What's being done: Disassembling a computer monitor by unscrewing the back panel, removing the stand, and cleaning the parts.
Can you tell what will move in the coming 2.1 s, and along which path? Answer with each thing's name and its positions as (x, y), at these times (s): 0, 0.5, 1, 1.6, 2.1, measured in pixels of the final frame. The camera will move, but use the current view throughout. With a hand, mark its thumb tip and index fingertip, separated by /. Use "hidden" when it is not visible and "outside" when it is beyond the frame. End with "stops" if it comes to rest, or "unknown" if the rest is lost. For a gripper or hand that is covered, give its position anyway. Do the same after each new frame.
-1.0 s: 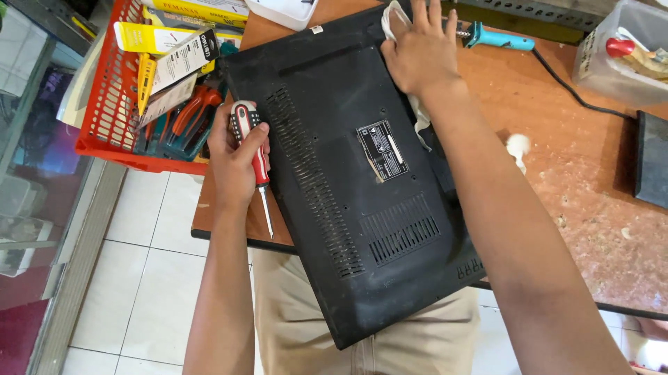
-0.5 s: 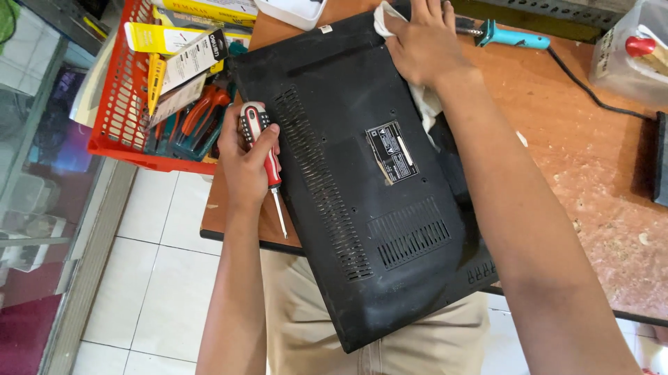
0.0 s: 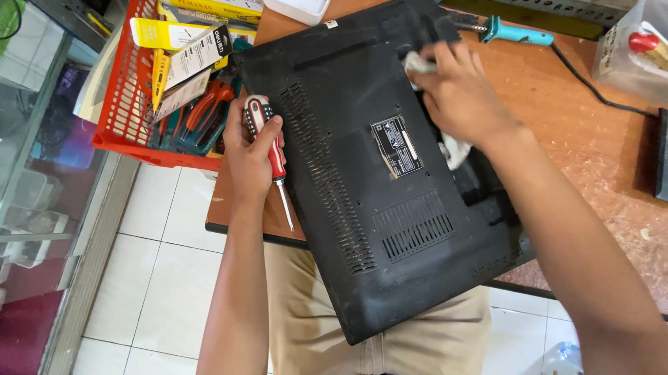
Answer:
white cloth: (438, 115) (469, 140) (402, 102) (393, 102) (406, 139)
left hand: (277, 116)/(267, 106) (248, 111)/(250, 99) (252, 112)/(254, 106) stops
right hand: (429, 91)/(411, 79) (376, 130)/(359, 116) (280, 49)/(265, 43) (280, 69)/(264, 69) (344, 231)/(328, 225)

